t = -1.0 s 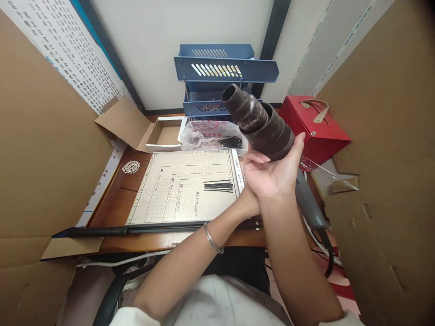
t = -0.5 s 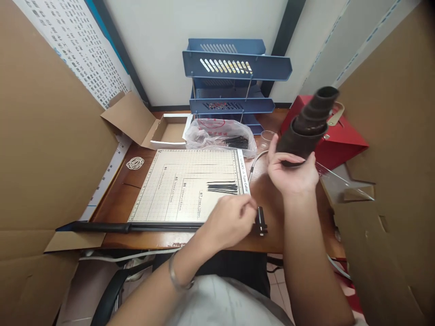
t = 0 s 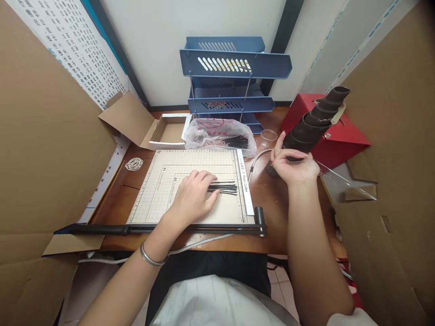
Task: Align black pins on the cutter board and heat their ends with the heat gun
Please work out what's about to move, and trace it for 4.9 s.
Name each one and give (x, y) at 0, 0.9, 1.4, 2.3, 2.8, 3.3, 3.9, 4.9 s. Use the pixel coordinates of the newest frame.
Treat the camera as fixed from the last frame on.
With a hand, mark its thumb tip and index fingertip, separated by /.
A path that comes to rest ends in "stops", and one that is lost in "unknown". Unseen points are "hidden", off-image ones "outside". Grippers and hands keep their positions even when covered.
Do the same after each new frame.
bunch of black pins: (222, 187) (222, 190) (223, 194) (220, 192) (215, 186) (219, 189) (202, 187) (174, 135)
left hand: (216, 190)/(215, 185) (216, 194)/(213, 200) (214, 195)/(212, 200) (218, 195)/(214, 195) (205, 189)/(207, 191) (203, 186)/(208, 193) (187, 190)/(192, 194) (168, 139)/(169, 138)
right hand: (308, 150)/(292, 138) (225, 195)/(226, 202) (226, 192)/(229, 200) (231, 196)/(227, 199) unknown

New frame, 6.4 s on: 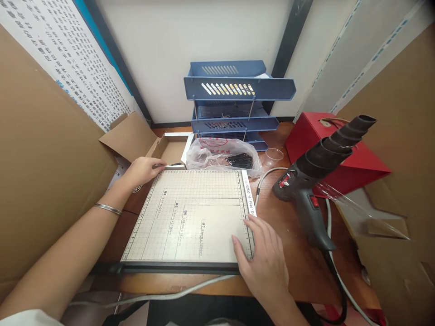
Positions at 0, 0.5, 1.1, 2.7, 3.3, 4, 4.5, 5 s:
left hand: (166, 167)/(166, 167) (228, 157)/(227, 160) (241, 163)/(239, 160) (211, 209)/(215, 211) (218, 217)/(223, 211) (228, 232)/(226, 208) (229, 237)/(228, 211) (232, 240)/(228, 213)
right hand: (238, 237)/(245, 223) (239, 235)/(245, 222) (240, 236)/(247, 221) outside (290, 213)/(288, 207) (235, 230)/(230, 213) (234, 231)/(232, 211) (233, 229)/(233, 208)

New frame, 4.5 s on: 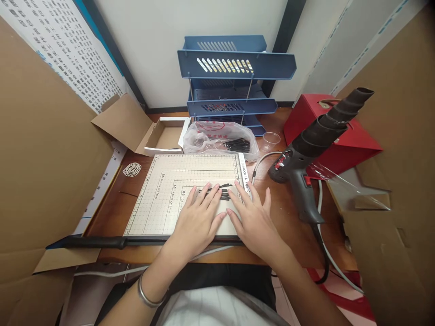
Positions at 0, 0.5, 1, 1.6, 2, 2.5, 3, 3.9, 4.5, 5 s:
bunch of black pins: (222, 192) (222, 192) (222, 192) (233, 193) (233, 194) (231, 191) (233, 192) (237, 195) (232, 194) (238, 195)
left hand: (225, 213)/(224, 191) (228, 215)/(224, 192) (228, 216)/(221, 190) (252, 225)/(238, 192) (244, 216)/(231, 190) (249, 219)/(241, 193) (254, 222)/(240, 191) (236, 188)/(239, 191) (246, 215)/(241, 191) (241, 209)/(238, 184)
right hand: (230, 209)/(227, 191) (229, 207)/(228, 188) (232, 206)/(230, 187) (250, 203)/(244, 188) (246, 202)/(239, 193) (245, 197)/(238, 184) (254, 195)/(245, 184) (247, 205)/(246, 185) stops

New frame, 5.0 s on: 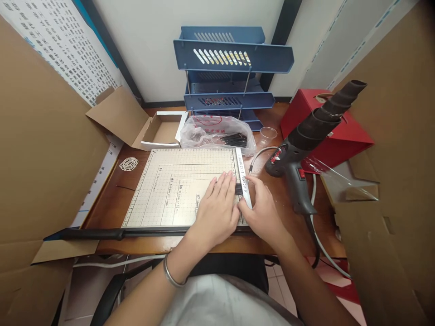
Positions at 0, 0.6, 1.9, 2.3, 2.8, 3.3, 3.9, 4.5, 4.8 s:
left hand: (237, 202)/(235, 178) (240, 213)/(239, 191) (243, 214)/(235, 187) (241, 206)/(230, 179) (238, 202)/(231, 181) (238, 203)/(231, 181) (241, 206)/(232, 182) stops
right hand: (243, 199)/(244, 178) (242, 198)/(243, 177) (238, 193)/(242, 174) (246, 186)/(243, 170) (236, 183)/(239, 168) (237, 182)/(238, 174) (238, 182)/(237, 186) (242, 178)/(239, 180) (238, 179)/(238, 165)

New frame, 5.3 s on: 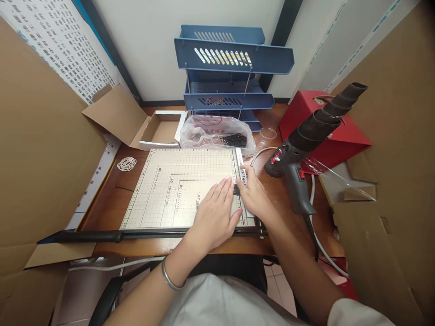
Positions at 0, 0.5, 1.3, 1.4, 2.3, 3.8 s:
black heat gun: (296, 145) (296, 145) (296, 145) (296, 145) (298, 146) (298, 160)
left hand: (242, 209)/(234, 184) (240, 207)/(234, 184) (240, 208)/(235, 184) (240, 208)/(235, 184) (231, 189)/(234, 180) (203, 265)/(217, 262)
right hand: (240, 178)/(240, 166) (242, 194)/(241, 171) (242, 187)/(240, 174) (241, 187)/(239, 174) (294, 184)/(302, 164) (312, 160)/(282, 157)

